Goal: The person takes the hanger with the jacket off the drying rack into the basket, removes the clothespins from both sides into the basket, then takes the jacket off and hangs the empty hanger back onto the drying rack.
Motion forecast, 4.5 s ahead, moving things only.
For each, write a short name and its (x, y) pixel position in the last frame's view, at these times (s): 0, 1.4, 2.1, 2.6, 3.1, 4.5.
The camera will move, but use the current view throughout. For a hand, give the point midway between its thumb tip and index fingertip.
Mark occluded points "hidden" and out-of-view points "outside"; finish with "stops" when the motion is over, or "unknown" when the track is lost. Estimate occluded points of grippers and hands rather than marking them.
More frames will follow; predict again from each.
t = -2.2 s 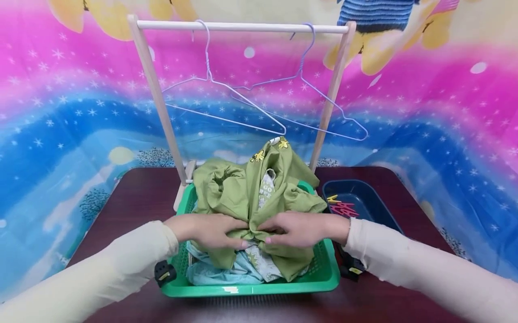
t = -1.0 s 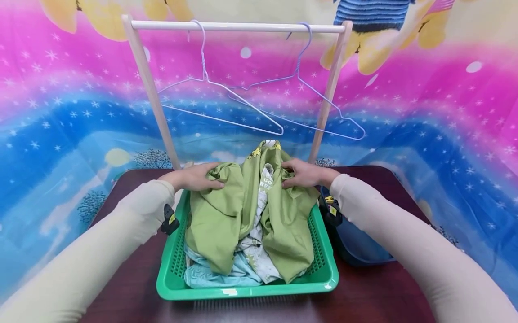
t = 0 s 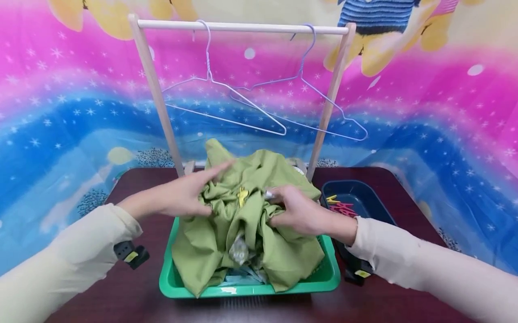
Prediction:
olive green jacket: (247, 215) (251, 231) (251, 230) (250, 233) (251, 240) (254, 245)
left hand: (224, 185) (227, 225) (225, 224) (241, 216) (246, 232) (251, 234)
right hand: (265, 210) (278, 204) (290, 216) (275, 216) (267, 233) (273, 248)

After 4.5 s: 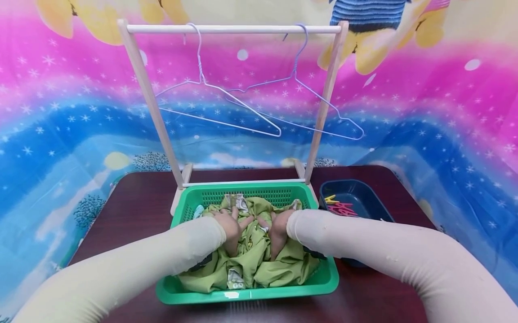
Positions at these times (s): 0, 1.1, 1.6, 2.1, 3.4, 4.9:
left hand: (248, 237) (247, 236) (246, 236) (242, 227) (237, 250) (237, 248)
right hand: (270, 250) (264, 242) (265, 242) (269, 225) unknown

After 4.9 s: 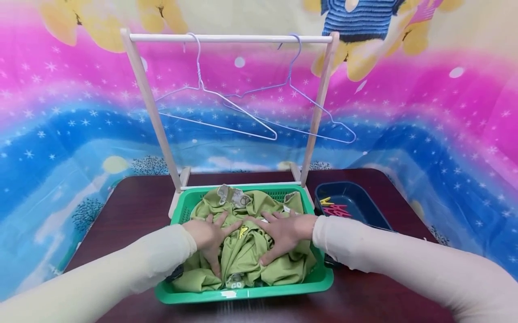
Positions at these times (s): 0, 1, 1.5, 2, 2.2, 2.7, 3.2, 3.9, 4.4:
olive green jacket: (243, 244) (245, 240) (244, 238) (244, 238) (244, 238) (244, 238) (243, 228) (243, 219) (244, 212)
green plastic basket: (244, 250) (244, 250) (244, 250) (244, 250) (244, 250) (245, 250) (245, 238) (245, 227) (246, 220)
left hand: (234, 248) (228, 223) (210, 205) (178, 208) (175, 218) (176, 230) (178, 221) (181, 212) (183, 206)
right hand: (253, 239) (273, 217) (292, 205) (315, 211) (317, 219) (321, 229) (318, 220) (316, 212) (313, 205)

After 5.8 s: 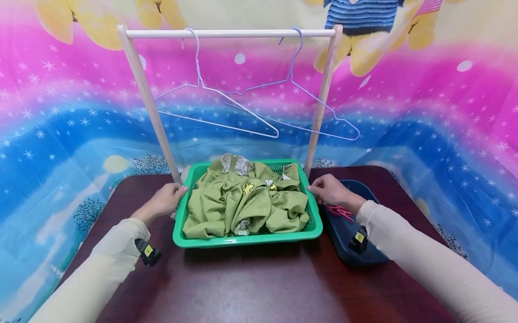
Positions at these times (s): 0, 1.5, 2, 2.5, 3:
dark blue plastic tray: (355, 225) (355, 225) (360, 225) (363, 235) (363, 238)
left hand: (187, 195) (181, 199) (177, 200) stops
right hand: (312, 193) (376, 194) (385, 206) (385, 215) (385, 220)

